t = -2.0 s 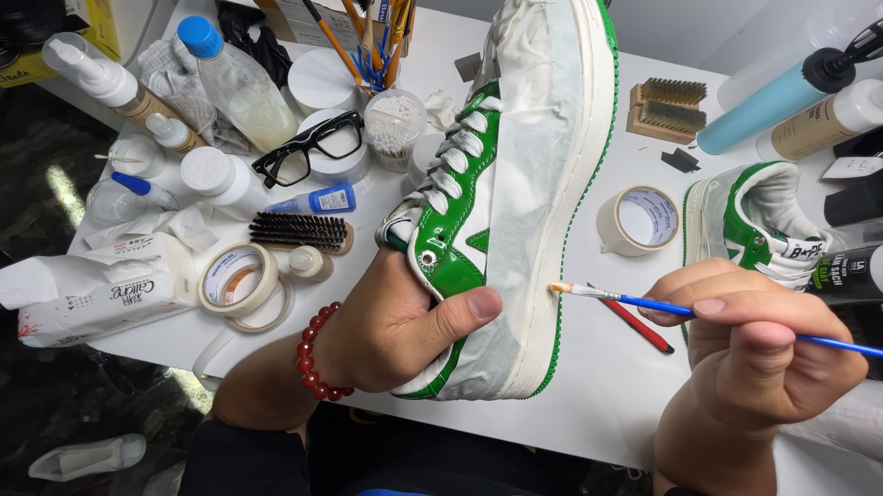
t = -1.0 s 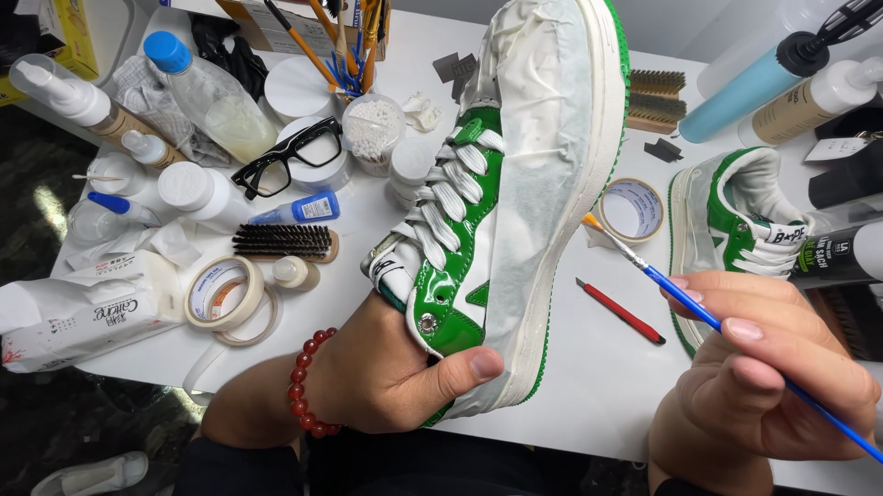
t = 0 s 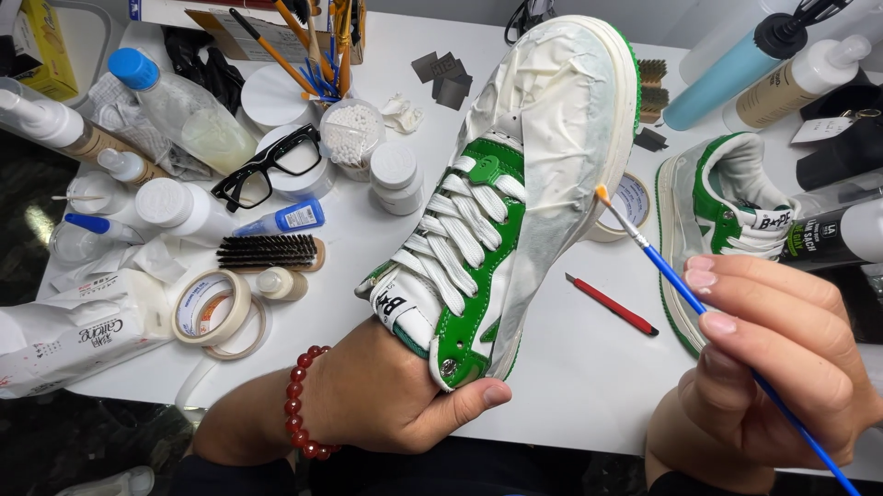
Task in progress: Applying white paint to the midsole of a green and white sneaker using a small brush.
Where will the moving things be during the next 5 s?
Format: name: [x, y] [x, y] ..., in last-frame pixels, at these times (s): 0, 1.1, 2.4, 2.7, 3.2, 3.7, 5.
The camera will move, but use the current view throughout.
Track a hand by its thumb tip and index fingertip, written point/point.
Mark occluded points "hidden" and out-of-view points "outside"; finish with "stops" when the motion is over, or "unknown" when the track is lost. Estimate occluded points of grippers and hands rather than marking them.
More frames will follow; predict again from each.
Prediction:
green and white sneaker with masking tape: [519, 214] [496, 201] [488, 210] [487, 224] [483, 211] [487, 215] [473, 199]
small blue-handled paintbrush: [728, 342] [667, 379] [650, 400] [677, 378] [646, 416] [651, 411] [643, 409]
left hand: [496, 401]/[488, 356] [484, 387]/[487, 332] [451, 357]/[465, 309] [447, 336]/[462, 250] [429, 319]/[445, 285] [440, 332]/[463, 250] [451, 337]/[429, 337]
right hand: outside/[713, 449] [657, 344]/[656, 342] [641, 393]/[669, 385] [677, 366]/[693, 361] [614, 392]/[634, 391] [624, 388]/[632, 385] [634, 403]/[664, 390]

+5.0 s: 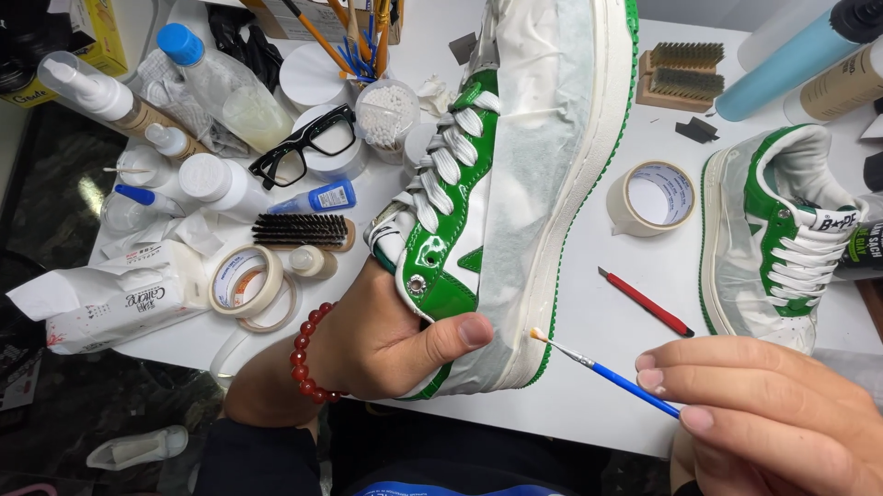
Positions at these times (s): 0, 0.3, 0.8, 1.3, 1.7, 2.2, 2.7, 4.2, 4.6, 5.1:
green and white sneaker with masking tape: [510, 186] [506, 183] [509, 189] [508, 188] [505, 193] [519, 198] [521, 201] [530, 205] [532, 205] [552, 218]
small blue-handled paintbrush: [679, 415] [666, 412] [666, 431] [661, 436] [693, 394] [696, 374] [691, 382] [777, 359] [784, 369] [797, 365]
left hand: [480, 326]/[457, 324] [474, 326]/[452, 321] [482, 337]/[471, 319] [485, 337]/[495, 291] [485, 338]/[486, 310] [496, 349]/[499, 317] [493, 357]/[493, 329] [501, 366]/[502, 319] [502, 359]/[503, 317] [516, 394]/[516, 348]
right hand: [669, 408]/[704, 397] [667, 401]/[685, 388] [654, 430]/[673, 409] [643, 430]/[658, 405] [693, 356]/[712, 365] [686, 342]/[697, 341] [670, 350]/[693, 351] [719, 350]/[734, 341] [792, 363]/[793, 343] [823, 361]/[814, 335]

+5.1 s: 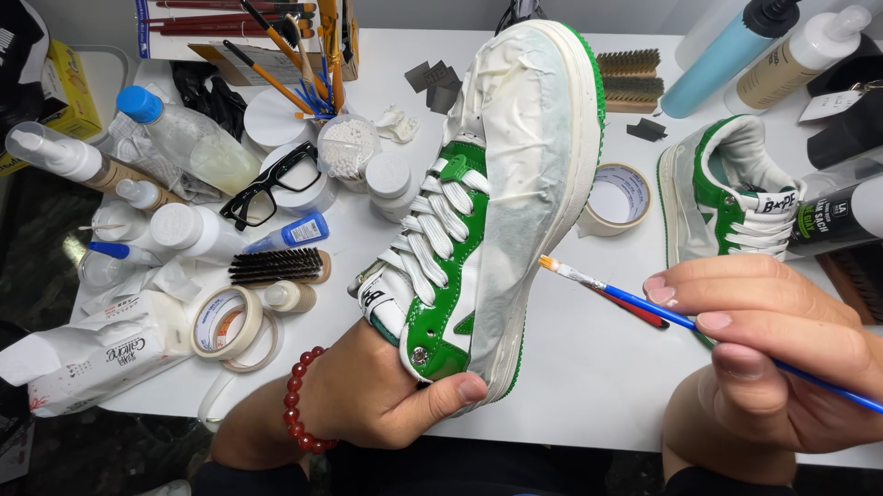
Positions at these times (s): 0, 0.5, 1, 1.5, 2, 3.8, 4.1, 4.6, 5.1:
green and white sneaker with masking tape: [494, 223] [492, 225] [498, 223] [507, 228] [510, 238] [526, 254] [526, 254] [525, 253] [514, 235]
small blue-handled paintbrush: [713, 332] [751, 306] [773, 300] [784, 267] [802, 269] [861, 264] [853, 269] [857, 283] [818, 309]
left hand: [476, 392]/[476, 349] [474, 391]/[472, 352] [482, 391]/[481, 347] [494, 405]/[496, 347] [493, 406]/[496, 351] [510, 422]/[505, 350] [507, 421]/[496, 357] [507, 419]/[492, 361] [504, 407]/[495, 356]
right hand: [731, 325]/[727, 303] [806, 311]/[786, 294] [794, 284]/[778, 278] [827, 262]/[803, 251] [880, 282]/[852, 263] outside/[877, 243] outside/[864, 243] [862, 265]/[846, 246] [861, 306]/[847, 281]

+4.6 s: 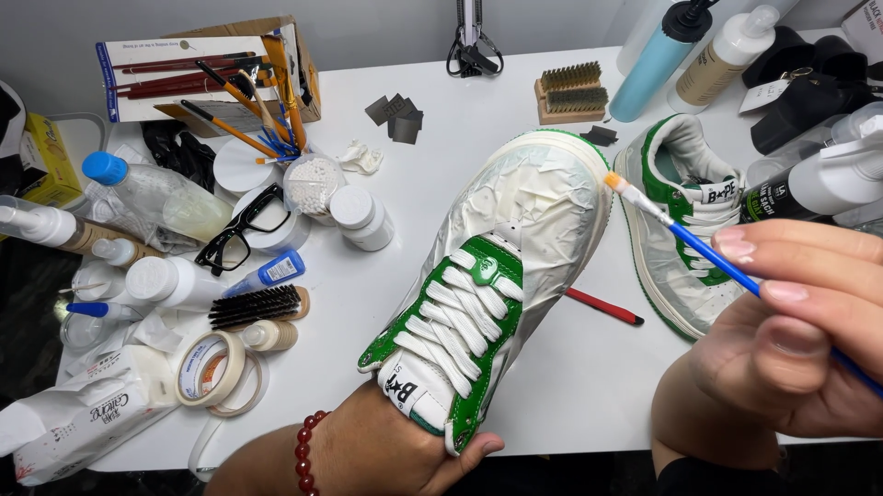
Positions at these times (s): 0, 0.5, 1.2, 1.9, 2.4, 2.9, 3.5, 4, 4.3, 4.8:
green and white sneaker with masking tape: [493, 285] [478, 271] [474, 267] [463, 298] [435, 326] [421, 313] [425, 341] [390, 268] [391, 292] [391, 312]
small blue-handled paintbrush: [756, 289] [729, 315] [725, 312] [698, 287] [669, 219] [648, 173] [605, 187] [614, 187] [589, 240] [584, 305]
left hand: [491, 446]/[474, 391] [485, 435]/[473, 387] [472, 432]/[469, 388] [424, 390]/[451, 302] [369, 304]/[419, 272] [386, 321]/[426, 275] [404, 323]/[441, 333] [456, 380]/[441, 408] [481, 422]/[459, 441] [488, 446]/[461, 456]
right hand: [753, 275]/[746, 257] [757, 310]/[751, 288] [721, 297]/[725, 276] [686, 272]/[702, 254] unknown

